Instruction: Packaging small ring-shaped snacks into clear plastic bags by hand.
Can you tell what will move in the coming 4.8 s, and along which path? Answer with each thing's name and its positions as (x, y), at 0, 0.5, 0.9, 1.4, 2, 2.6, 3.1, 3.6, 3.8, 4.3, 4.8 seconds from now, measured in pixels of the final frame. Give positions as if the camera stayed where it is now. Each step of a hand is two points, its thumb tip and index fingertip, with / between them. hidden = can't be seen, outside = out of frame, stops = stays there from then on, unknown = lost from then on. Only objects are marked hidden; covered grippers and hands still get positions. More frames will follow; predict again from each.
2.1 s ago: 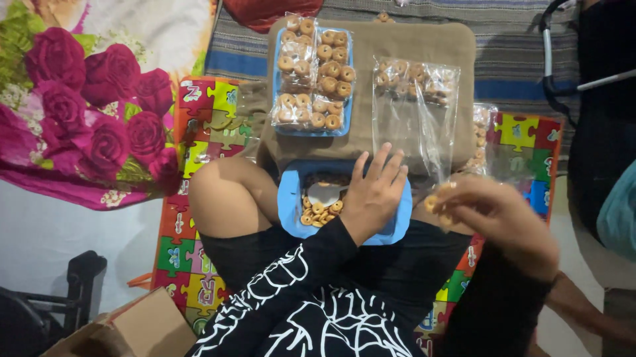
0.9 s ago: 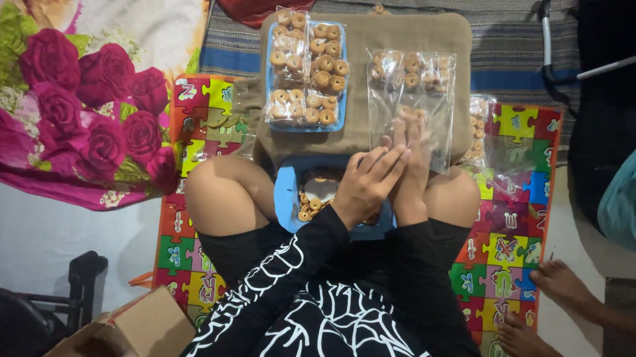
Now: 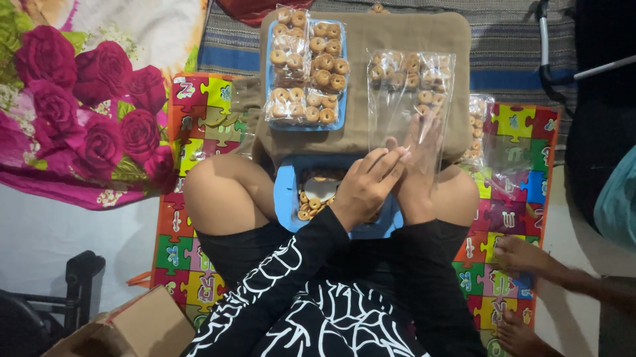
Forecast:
small packet of ring snacks: (287, 102) (282, 102) (266, 96) (374, 206) (408, 216) (408, 200) (402, 150) (394, 107) (390, 103) stops
left hand: (393, 175)/(409, 158) (291, 106)/(267, 88) (267, 98)/(251, 79) (376, 209)/(368, 190) (397, 185)/(399, 178) (397, 173)/(409, 163) (411, 165)/(423, 156) (407, 164)/(420, 155) stops
right hand: (391, 136)/(415, 114) (386, 203)/(386, 186) (392, 212)/(387, 202) (379, 218)/(379, 207) (420, 215)/(418, 203) (415, 201)/(418, 197) (404, 176)/(404, 170) (398, 166)/(403, 156) (397, 167)/(403, 156) (401, 176)/(410, 161) (385, 142)/(397, 119)

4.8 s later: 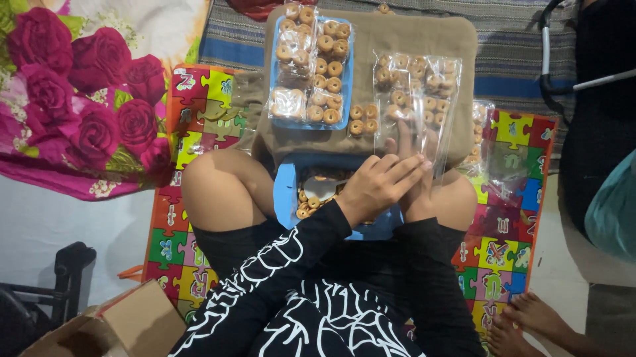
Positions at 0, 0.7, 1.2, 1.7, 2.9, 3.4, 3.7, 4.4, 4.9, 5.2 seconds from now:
small packet of ring snacks: (363, 119) (367, 121) (368, 121) (426, 214) (467, 216) (424, 215) (404, 181) (408, 129) (423, 114) (424, 111)
wrapped pink ring candy: hidden hidden hidden hidden (405, 270) (336, 139) (337, 122) (357, 150) (391, 181) (397, 177)
left hand: (411, 174)/(425, 165) (367, 142)/(382, 116) (372, 128)/(373, 120) (409, 228)/(419, 213) (406, 274)/(416, 264) (343, 145)/(335, 127) (340, 120)/(331, 90) (361, 161)/(356, 123) (396, 188)/(395, 156) (401, 186)/(397, 157)
right hand: (389, 145)/(402, 123) (412, 209)/(412, 197) (468, 211)/(483, 197) (441, 229)/(421, 207) (471, 217)/(465, 215) (430, 214)/(436, 198) (413, 187)/(424, 178) (412, 144)/(425, 139) (430, 133)/(436, 132) (425, 127)/(433, 124)

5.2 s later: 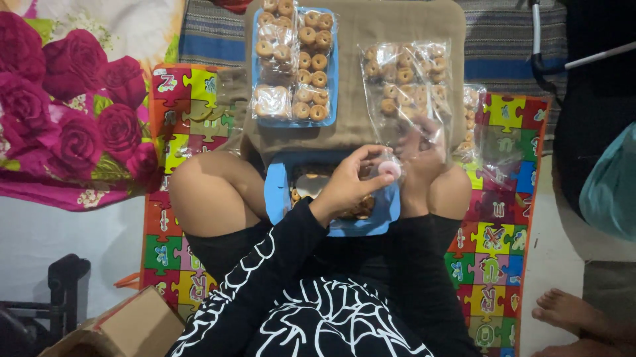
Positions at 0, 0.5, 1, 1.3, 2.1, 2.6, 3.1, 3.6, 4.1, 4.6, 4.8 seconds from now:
wrapped pink ring candy: (389, 170) (384, 165) (384, 160) (381, 156) (376, 151) (390, 164) hidden hidden hidden hidden hidden
small packet of ring snacks: (272, 102) (272, 102) (272, 102) (272, 102) (272, 102) (272, 102) (272, 102) (267, 103) (302, 114) (428, 195) (424, 176)
left hand: (393, 179)/(388, 149) (391, 170)/(386, 137) (393, 171)/(387, 137) (391, 166)/(387, 137) (385, 155)/(379, 135) (393, 175)/(389, 144) (338, 156)/(333, 125) (279, 109)/(257, 90) (308, 132)/(290, 114) (418, 191)/(417, 182) (409, 176)/(415, 172)
right hand: (415, 116)/(423, 112) (403, 128)/(427, 108) (408, 119)/(436, 103) (410, 132)/(434, 112) (411, 169)/(413, 127) (422, 188)/(423, 169) (485, 214)/(475, 201) (544, 213)/(509, 181) (426, 196)/(412, 176) (438, 196)/(448, 192) (422, 180)/(430, 173)

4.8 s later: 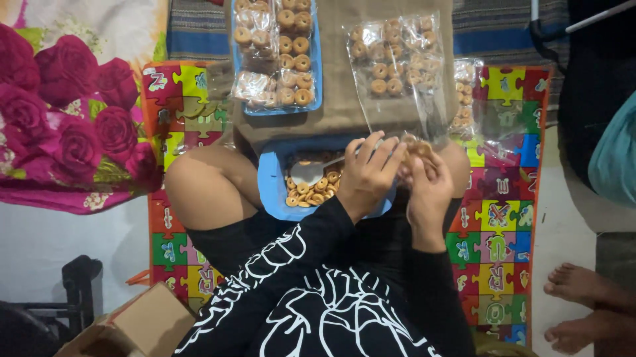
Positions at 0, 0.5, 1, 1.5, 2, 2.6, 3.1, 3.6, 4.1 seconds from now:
small packet of ring snacks: (417, 154) (395, 94) (397, 79) (398, 80) (397, 80) (389, 81) (388, 81) (383, 78) (383, 78)
left hand: (398, 153)/(404, 148) (394, 154)/(407, 142) (373, 146)/(393, 130) (371, 147)/(392, 130) (375, 148)/(396, 132) (370, 147)/(392, 131) (365, 150)/(386, 129) (346, 265)/(361, 248) (335, 327)/(361, 317)
right hand: (416, 159)/(424, 150) (401, 108)/(409, 100) (390, 93)/(400, 92) (383, 108)/(394, 86) (386, 109)/(398, 83) (364, 112)/(376, 80) (370, 135)/(376, 110) (366, 229)/(359, 226) (370, 298)/(367, 306)

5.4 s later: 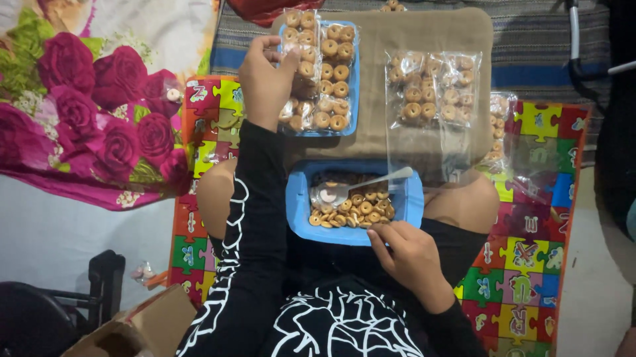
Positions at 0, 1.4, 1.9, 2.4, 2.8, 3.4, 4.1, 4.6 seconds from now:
large clear plastic bag: (432, 115) (432, 110) (433, 108) (429, 104) (428, 103) (426, 105) (425, 111) (425, 111)
small packet of ring snacks: (299, 58) (424, 172) (415, 128) (413, 106) (404, 99) (412, 90) stops
small packet of ring snacks: hidden (301, 64) (301, 64) (301, 64) (301, 64) (301, 64) (305, 56) (436, 203)
left hand: (296, 52)/(281, 44) (412, 175)/(411, 172) (407, 175)/(410, 165) (403, 167)/(409, 163) (400, 165)/(404, 162) (377, 141)/(365, 118) (322, 68)/(292, 39) (426, 222)/(434, 193)
right hand: (371, 235)/(376, 232) (429, 189)/(439, 176) (422, 147)/(423, 142) (418, 124)/(422, 120) (412, 124)/(418, 109) (408, 140)/(427, 112) (438, 219)/(440, 209) (427, 208)/(428, 202)

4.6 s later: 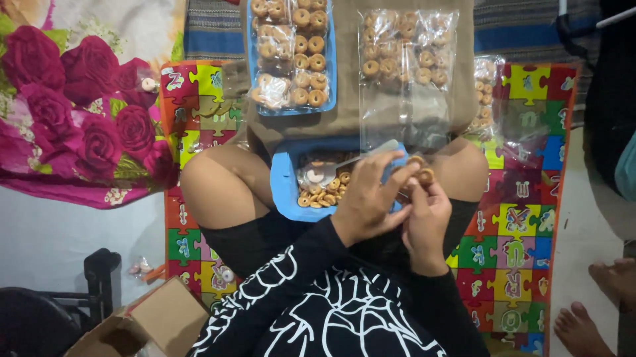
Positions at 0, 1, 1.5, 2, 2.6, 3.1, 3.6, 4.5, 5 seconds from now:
large clear plastic bag: (406, 79) (407, 55) (408, 57) (411, 58) (410, 58) (408, 63) (408, 63) (411, 58) (410, 58)
small packet of ring snacks: (419, 174) (421, 144) (408, 134) (422, 94) (433, 85) stops
small packet of ring snacks: (275, 45) (275, 45) (275, 45) (275, 45) (275, 45) (280, 44) (328, 82) (413, 112) (421, 98)
left hand: (409, 193)/(415, 162) (419, 61)/(438, 24) (401, 113)/(402, 105) (408, 109)/(402, 106) (405, 108)/(402, 110) (308, 42)/(263, 19) (345, 91)/(314, 59) (398, 143)/(411, 119) (397, 141)/(414, 115)
right hand: (412, 180)/(414, 173) (426, 153)/(430, 141) (411, 147)/(414, 138) (408, 120)/(411, 112) (406, 122)/(423, 92) (399, 153)/(407, 138) (413, 174)/(405, 165) (416, 128)/(418, 120) (418, 106)/(420, 112)

